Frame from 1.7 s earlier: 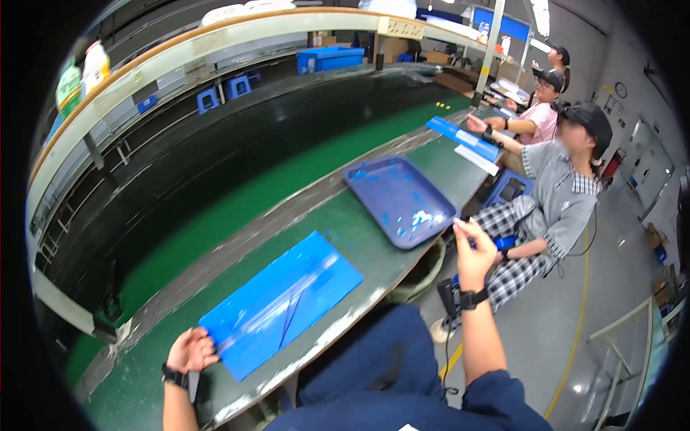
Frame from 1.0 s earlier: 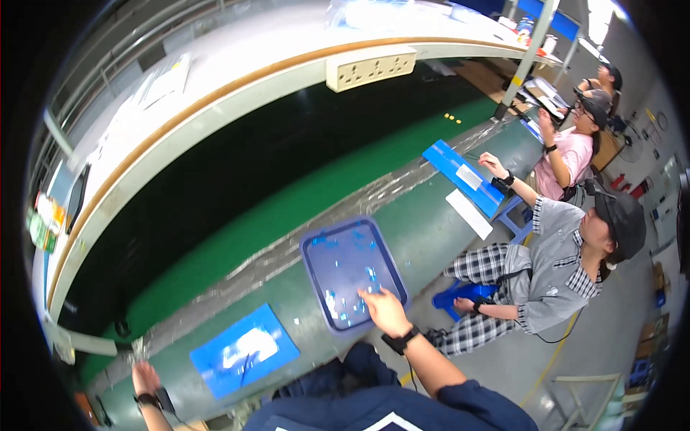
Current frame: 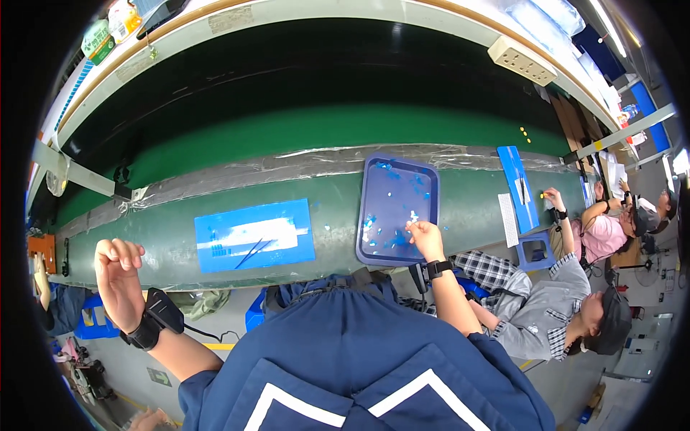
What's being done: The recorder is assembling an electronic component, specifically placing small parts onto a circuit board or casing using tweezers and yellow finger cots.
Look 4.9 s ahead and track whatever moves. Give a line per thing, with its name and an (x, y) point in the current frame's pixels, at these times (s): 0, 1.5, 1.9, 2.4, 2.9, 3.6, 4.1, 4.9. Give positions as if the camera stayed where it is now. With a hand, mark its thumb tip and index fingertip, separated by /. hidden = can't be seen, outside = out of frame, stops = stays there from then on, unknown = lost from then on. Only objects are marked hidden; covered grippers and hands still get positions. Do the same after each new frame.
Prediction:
yellow finger cot: (523, 129) (523, 129) (523, 129) (523, 129) (523, 129) (500, 115) (537, 204) (290, 367)
left hand: (102, 258)/(116, 260) (260, 195)/(258, 204) (274, 131)/(268, 138) (277, 110)/(273, 119) (245, 118)/(244, 128) (248, 96)/(250, 107) (256, 95)/(260, 105) outside
right hand: (407, 224)/(407, 230) (529, 130)/(526, 132) (516, 136)/(519, 138) (495, 126)/(500, 129) (494, 125)/(496, 126) (477, 122)/(477, 122) (509, 217)/(512, 222) (335, 339)/(338, 335)

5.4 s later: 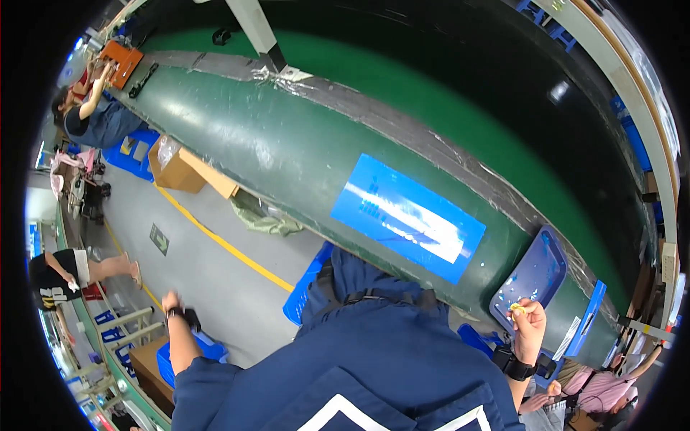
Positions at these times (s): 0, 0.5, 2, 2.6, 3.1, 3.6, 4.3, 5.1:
yellow finger cot: (517, 308) (436, 302) (220, 207) (274, 200) (337, 203) (306, 234) (310, 231) (314, 227)
left hand: (173, 292)/(179, 294) (262, 173)/(274, 174) (288, 205)/(291, 203) (318, 214)/(328, 210) (338, 209)/(341, 212) (302, 223)/(306, 226) (310, 218)/(312, 223) (307, 206)/(312, 216)
right hand: (513, 312)/(520, 312) (445, 317)/(458, 319) (289, 213)/(288, 207) (323, 216)/(322, 212) (338, 220)/(340, 217) (297, 238)/(307, 223) (299, 232)/(309, 221) (309, 228)/(318, 215)

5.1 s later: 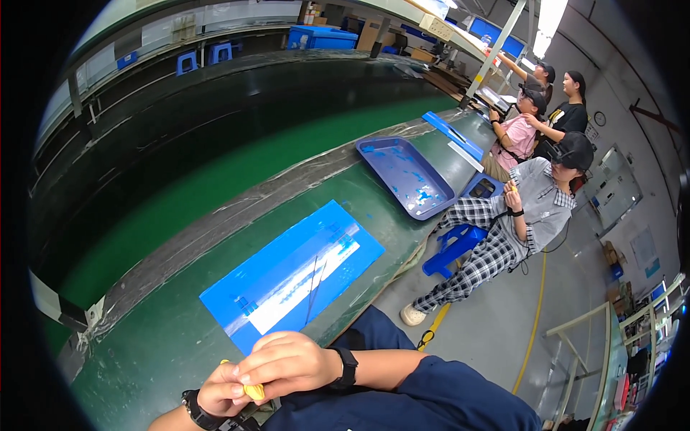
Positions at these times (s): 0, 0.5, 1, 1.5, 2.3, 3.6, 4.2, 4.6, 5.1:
yellow finger cot: (254, 391) (272, 343) (277, 347) (281, 359) (281, 361) (197, 328) (213, 353) (216, 348) (248, 345)
yellow finger cot: (224, 362) (224, 362) (224, 362) (224, 362) (224, 362) hidden (237, 374) (258, 365) (285, 396)
left hand: (236, 388)/(249, 388) (252, 380)/(271, 338) (259, 380)/(277, 340) (281, 382)/(293, 368) (293, 394)/(295, 385) (221, 357)/(214, 317) (244, 380)/(231, 342) (256, 384)/(231, 336) (281, 395)/(271, 341)
right hand: (263, 397)/(247, 379) (275, 350)/(268, 334) (277, 353)/(268, 337) (275, 367)/(261, 350) (273, 376)/(263, 360) (304, 331)/(283, 312) (272, 368)/(264, 355) (271, 374)/(270, 365) (290, 410)/(271, 392)

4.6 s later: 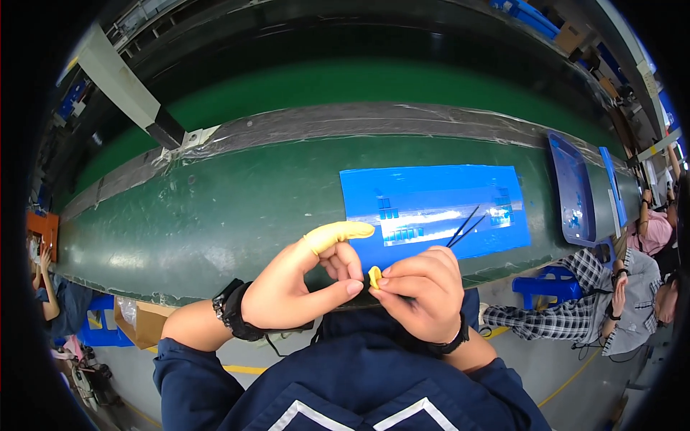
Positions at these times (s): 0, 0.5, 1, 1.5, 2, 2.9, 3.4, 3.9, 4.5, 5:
yellow finger cot: (339, 233) (383, 252) (376, 246) (365, 284) (387, 226) (391, 238) (393, 239) (387, 238) (384, 298) (375, 305)
yellow finger cot: (375, 277) (384, 328) (366, 330) (348, 331) (409, 265) (409, 272) (400, 276) (401, 279) (405, 278) (396, 277)
left hand: (352, 294)/(367, 230) (376, 323)/(408, 261) (359, 290)/(389, 242) (337, 319)/(381, 293) (388, 274)/(413, 228) (378, 283)/(415, 237) (376, 290)/(413, 236) (383, 275)/(410, 236) (371, 321)/(395, 316) (370, 328)/(390, 326)
right hand: (376, 293)/(387, 284) (371, 342)/(378, 317) (370, 313)/(384, 302) (357, 350)/(372, 344) (410, 270)/(426, 254) (397, 277)/(411, 259) (390, 277)/(399, 261) (384, 282)/(400, 262) (383, 282)/(391, 261) (383, 283)/(385, 265)

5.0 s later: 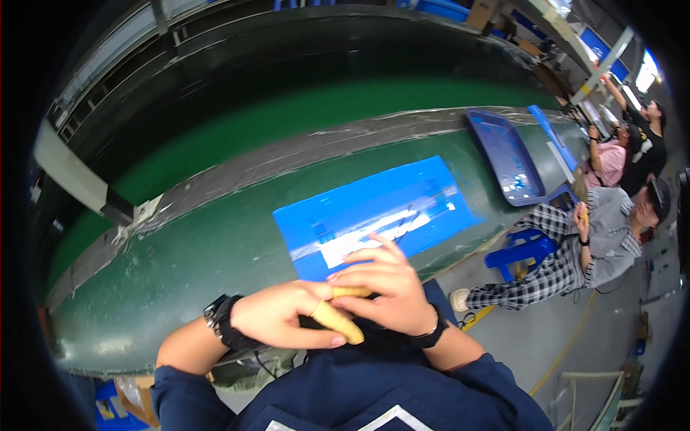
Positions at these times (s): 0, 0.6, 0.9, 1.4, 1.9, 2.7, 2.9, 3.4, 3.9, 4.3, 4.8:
yellow finger cot: (339, 322) (342, 320) (349, 331) (362, 337) (277, 280) (276, 283) (260, 276) (431, 295) (375, 315) (371, 264) (442, 164)
yellow finger cot: (350, 292) (351, 294) (334, 302) (308, 289) (278, 272) hidden hidden hidden hidden hidden (451, 176)
yellow finger cot: (304, 295) (304, 295) (304, 295) (304, 295) (304, 295) (304, 295) (290, 291) hidden hidden hidden (483, 190)
left hand: (341, 344)/(359, 337) (342, 337)/(361, 333) (341, 357)/(361, 345) (354, 365)/(373, 357) (289, 294)/(303, 277) (292, 299)/(285, 270) (272, 293)/(266, 263) (440, 317)/(444, 287) (396, 331)/(394, 304) (399, 293)/(386, 253) (467, 204)/(454, 160)
right hand: (342, 300)/(339, 283) (340, 300)/(336, 280) (336, 313)/(332, 297) (342, 324)/(335, 303) (435, 261)/(434, 244) (434, 318)/(433, 314) (452, 320)/(448, 315) (449, 317)/(442, 310) (412, 333)/(408, 323) (434, 300)/(437, 289) (474, 209)/(481, 186)

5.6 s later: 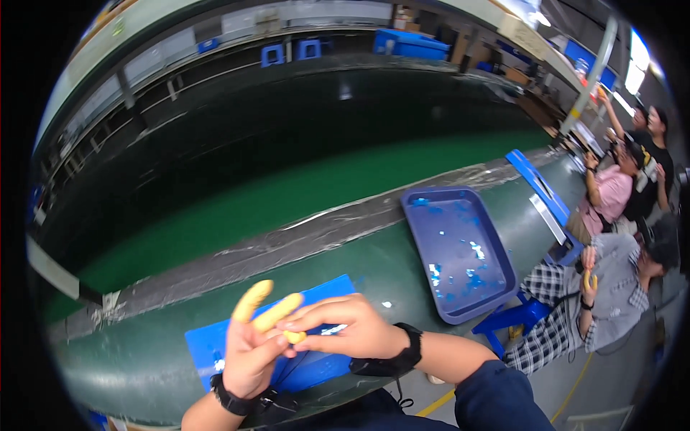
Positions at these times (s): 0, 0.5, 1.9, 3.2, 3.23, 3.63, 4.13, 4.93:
yellow finger cot: (252, 301) (276, 316) (285, 316) (300, 324) (300, 323) (290, 310) (290, 316) (186, 297)
yellow finger cot: (277, 311) (275, 296) (298, 296) (307, 304) (308, 303) (305, 299) (306, 313) (203, 300)
yellow finger cot: (294, 336) (303, 311) (316, 319) (320, 332) (321, 331) (313, 333) (319, 333) (216, 323)
left hand: (286, 338)/(264, 281) (299, 357)/(290, 299) (309, 359)/(308, 306) (306, 380)/(318, 319) (308, 379)/(318, 317) (304, 364)/(301, 296) (304, 373)/(297, 295) (182, 317)/(192, 280)
right hand: (303, 348)/(294, 331) (303, 321)/(296, 306) (293, 334)/(288, 318) (298, 349)/(295, 343) (297, 347)/(293, 342) (295, 354)/(291, 349) (293, 348)/(286, 337) (294, 307)/(275, 283)

